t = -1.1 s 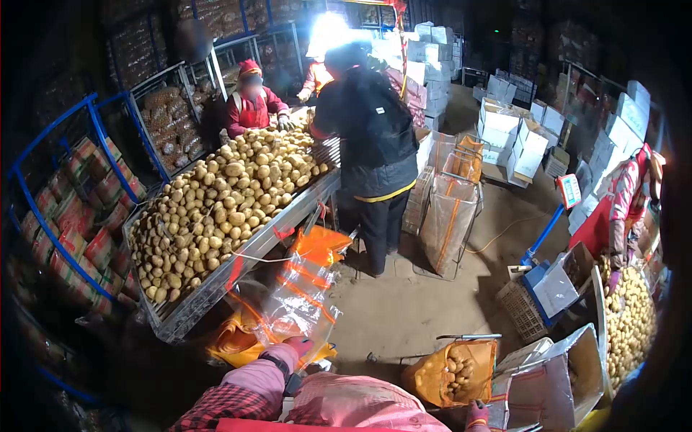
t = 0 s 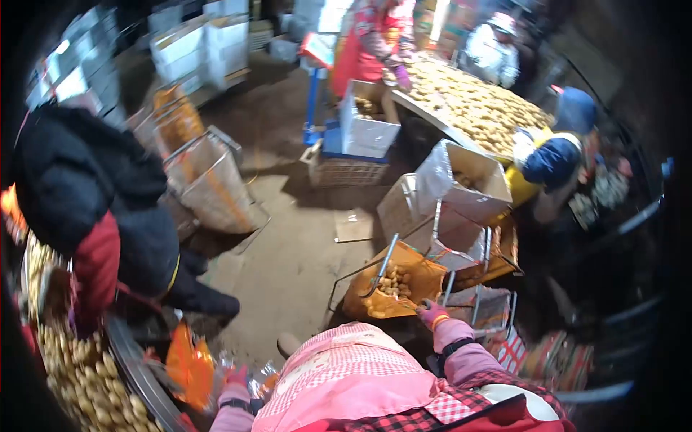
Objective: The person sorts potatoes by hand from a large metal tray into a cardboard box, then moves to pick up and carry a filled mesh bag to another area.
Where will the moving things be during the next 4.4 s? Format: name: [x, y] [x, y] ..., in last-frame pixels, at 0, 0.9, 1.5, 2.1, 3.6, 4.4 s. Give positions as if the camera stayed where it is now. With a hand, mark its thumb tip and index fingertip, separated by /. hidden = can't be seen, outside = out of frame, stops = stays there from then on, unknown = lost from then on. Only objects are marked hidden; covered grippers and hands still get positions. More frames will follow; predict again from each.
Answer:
orange mesh bag of potatoes on a metal frame: [395, 283] [406, 267] [398, 258] [421, 214] hidden hidden
white cardboard box with plastic liner: [465, 186] [465, 186] [465, 186] [465, 186] [469, 145] [469, 112]
left hand: [248, 369]/[244, 364] [245, 208]/[242, 212] [296, 152]/[291, 159] [308, 135]/[305, 141] [409, 94]/[409, 97] [415, 100]/[408, 104]
right hand: [417, 310]/[423, 302] [379, 274]/[383, 275] [384, 275]/[387, 284] [416, 182]/[416, 188] [459, 136]/[465, 142] [436, 101]/[448, 97]

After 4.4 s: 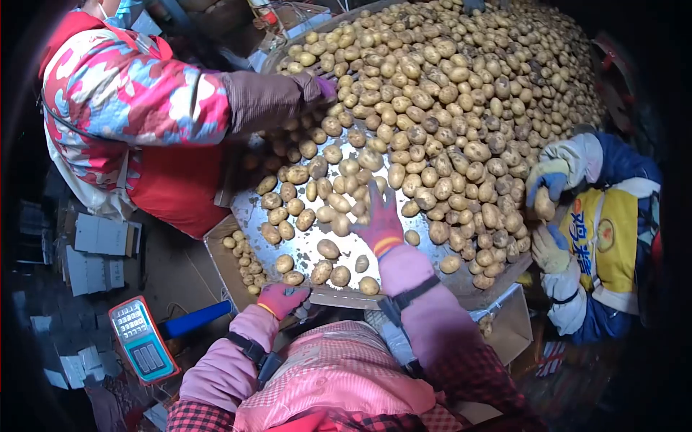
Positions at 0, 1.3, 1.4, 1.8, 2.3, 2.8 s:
large yellow potato: hidden [429, 234] [418, 239] [418, 239] [418, 239] [410, 232]
right hand: [351, 227]/[376, 182] [438, 261]/[448, 235] [446, 273]/[459, 250] [426, 299]/[462, 278] [427, 296]/[462, 272] [397, 244]/[430, 220]

